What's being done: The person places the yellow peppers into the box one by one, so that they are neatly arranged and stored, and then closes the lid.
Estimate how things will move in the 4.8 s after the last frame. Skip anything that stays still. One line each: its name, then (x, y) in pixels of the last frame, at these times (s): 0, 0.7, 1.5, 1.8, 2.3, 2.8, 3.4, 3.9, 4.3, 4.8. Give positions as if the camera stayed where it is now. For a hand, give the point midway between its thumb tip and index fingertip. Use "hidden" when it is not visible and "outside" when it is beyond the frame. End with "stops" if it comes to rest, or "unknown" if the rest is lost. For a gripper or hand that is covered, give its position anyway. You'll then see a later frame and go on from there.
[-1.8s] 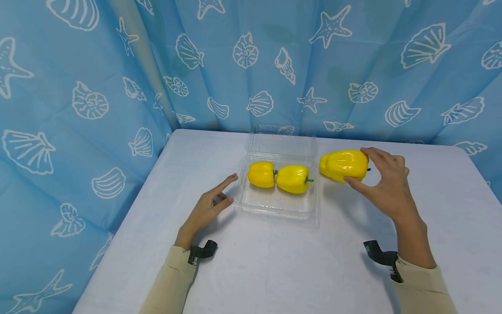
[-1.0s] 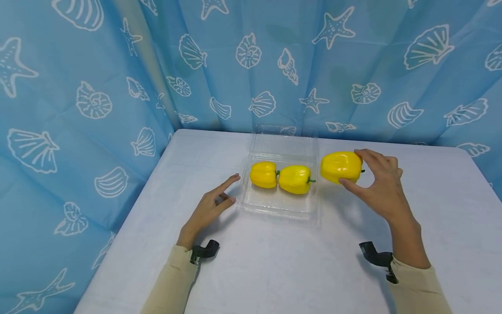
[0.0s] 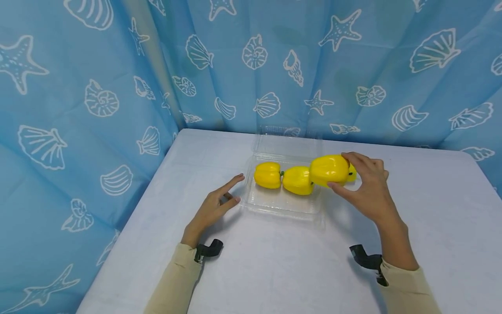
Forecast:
yellow bell pepper: (330, 170) (318, 172) (304, 175) (300, 176) (293, 177) (282, 179) (270, 184) (264, 188) stops
right hand: (336, 169) (323, 172) (312, 173) (307, 174) (299, 176) (288, 178) (277, 181) (271, 185) stops

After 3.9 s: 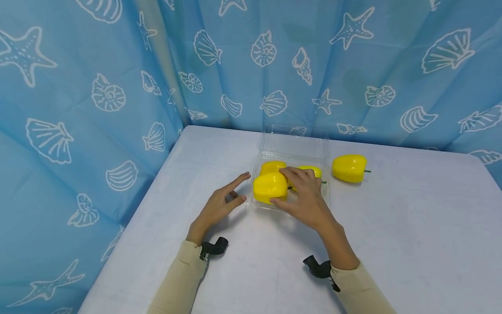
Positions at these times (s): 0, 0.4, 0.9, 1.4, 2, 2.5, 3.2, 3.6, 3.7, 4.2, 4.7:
right hand: (278, 185) (277, 186) (277, 187) (277, 188) (277, 189) (276, 190) (294, 179) (307, 174) (312, 172) (325, 165) (338, 163)

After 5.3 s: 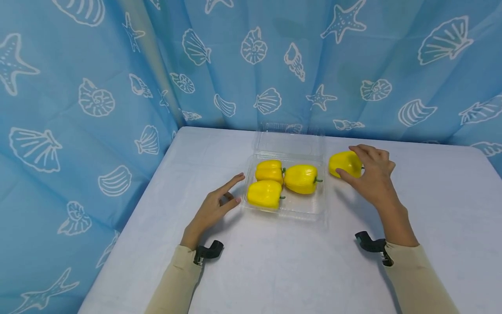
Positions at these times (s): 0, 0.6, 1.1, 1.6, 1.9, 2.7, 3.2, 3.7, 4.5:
yellow bell pepper: (345, 165) (345, 165) (346, 164) (346, 165) (348, 164) (349, 165) (348, 167) (344, 171) (336, 175)
right hand: (344, 160) (347, 161) (349, 163) (350, 163) (351, 163) (354, 164) (353, 166) (349, 169) (341, 173)

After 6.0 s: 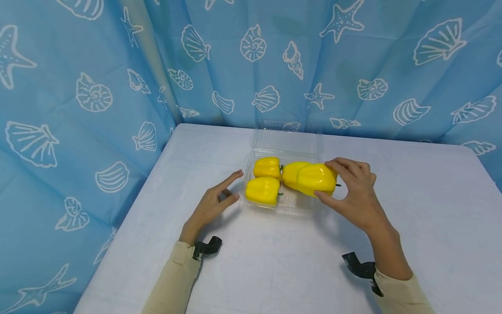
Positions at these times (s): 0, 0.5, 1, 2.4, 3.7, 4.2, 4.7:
yellow bell pepper: (317, 180) (306, 185) (302, 189) stops
right hand: (321, 180) (312, 184) (308, 187) (304, 190) (305, 192) (302, 191) (306, 185)

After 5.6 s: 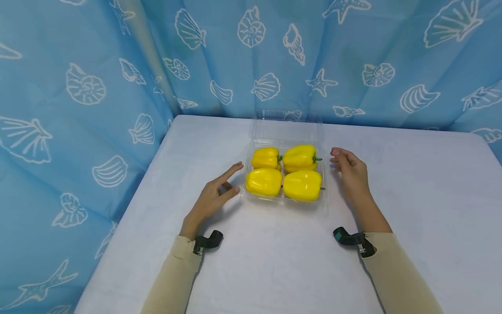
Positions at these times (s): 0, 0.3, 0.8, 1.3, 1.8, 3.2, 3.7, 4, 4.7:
clear plastic box with hinged lid: (285, 162) (285, 162) (285, 162) (285, 162) (285, 162) (286, 152) (287, 152) (287, 155) (286, 162)
right hand: (334, 150) (331, 145) (327, 140) (325, 137) (322, 136) (327, 132) (329, 136) (330, 139) (330, 147)

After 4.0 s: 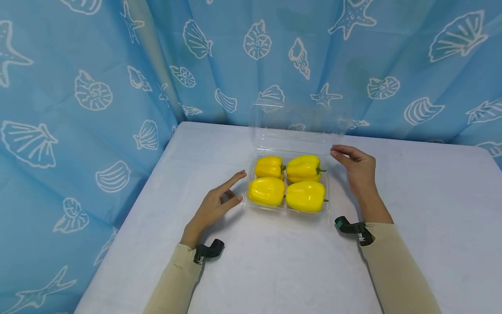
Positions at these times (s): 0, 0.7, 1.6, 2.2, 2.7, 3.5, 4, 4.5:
clear plastic box with hinged lid: (290, 164) (290, 171) (288, 180) stops
right hand: (334, 149) (334, 157) (334, 166) (335, 169) (336, 178) (330, 216) (328, 217) (335, 199)

